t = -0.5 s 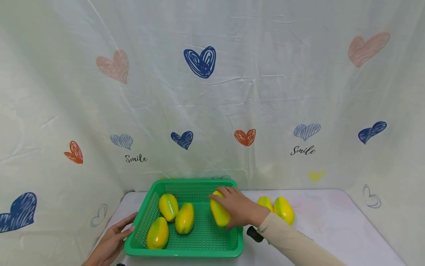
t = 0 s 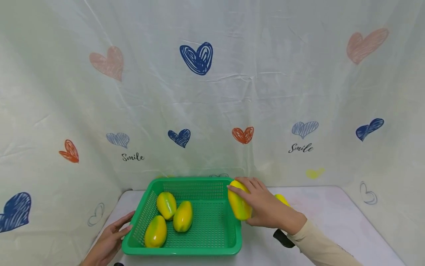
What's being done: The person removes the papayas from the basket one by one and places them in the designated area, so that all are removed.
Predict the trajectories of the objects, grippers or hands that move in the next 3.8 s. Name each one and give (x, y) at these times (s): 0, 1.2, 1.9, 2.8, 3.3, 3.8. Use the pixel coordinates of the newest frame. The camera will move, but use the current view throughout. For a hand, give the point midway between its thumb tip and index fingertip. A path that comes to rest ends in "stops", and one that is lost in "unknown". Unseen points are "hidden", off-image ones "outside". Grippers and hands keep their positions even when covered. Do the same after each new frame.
yellow-green papaya: (240, 200) (300, 205) (307, 212) (306, 219) (305, 216) (302, 213)
right hand: (235, 206) (296, 212) (305, 219) (304, 224) (304, 221) (300, 217)

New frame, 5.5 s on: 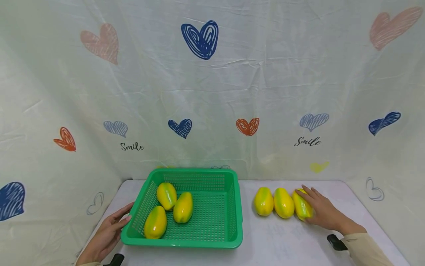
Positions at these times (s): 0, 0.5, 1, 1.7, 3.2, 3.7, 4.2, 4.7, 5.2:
right hand: (300, 210) (302, 210) (296, 207) (286, 210) (218, 208) (199, 206) (187, 209) (178, 212) (179, 217)

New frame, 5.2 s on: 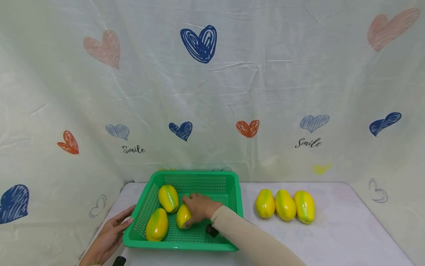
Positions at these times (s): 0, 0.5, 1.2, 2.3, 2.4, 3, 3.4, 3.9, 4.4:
yellow-green papaya: (185, 215) (192, 216) (212, 203) (265, 205) (268, 207) (275, 221) (274, 235) (272, 240) (273, 238)
right hand: (181, 219) (186, 219) (208, 206) (262, 209) (265, 211) (273, 225) (270, 241) (268, 247) (269, 244)

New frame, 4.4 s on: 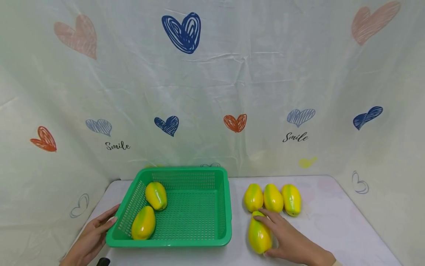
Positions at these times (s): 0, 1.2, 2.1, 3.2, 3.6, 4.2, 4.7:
right hand: (257, 239) (257, 237) (257, 236) (222, 208) (196, 209) (167, 219) (150, 228)

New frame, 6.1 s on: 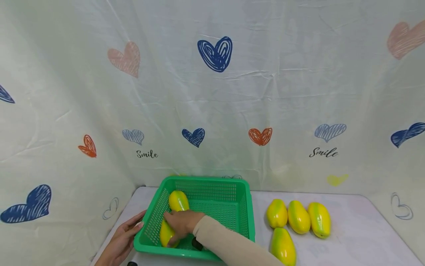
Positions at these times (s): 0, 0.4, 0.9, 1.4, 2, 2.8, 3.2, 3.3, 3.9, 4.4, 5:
yellow-green papaya: (169, 231) (172, 232) (184, 233) (194, 234) (209, 221) (248, 208) (272, 211) (277, 213) (302, 228) (311, 243) (314, 255)
right hand: (163, 238) (167, 239) (180, 237) (188, 238) (204, 224) (243, 209) (267, 212) (272, 214) (298, 230) (306, 246) (305, 256)

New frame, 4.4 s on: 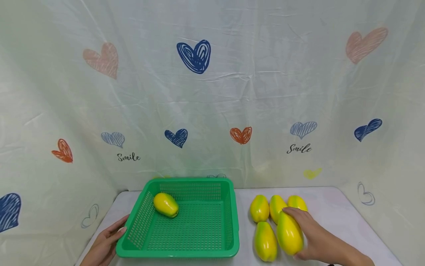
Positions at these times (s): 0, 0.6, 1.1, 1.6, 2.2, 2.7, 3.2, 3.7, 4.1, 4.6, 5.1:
yellow-green papaya: (290, 233) (292, 243) (292, 245) (291, 244) (288, 240) stops
right hand: (286, 236) (285, 245) (283, 246) (283, 248) (284, 246) (285, 246) (280, 236) (261, 222) (245, 213) (225, 207) (201, 206)

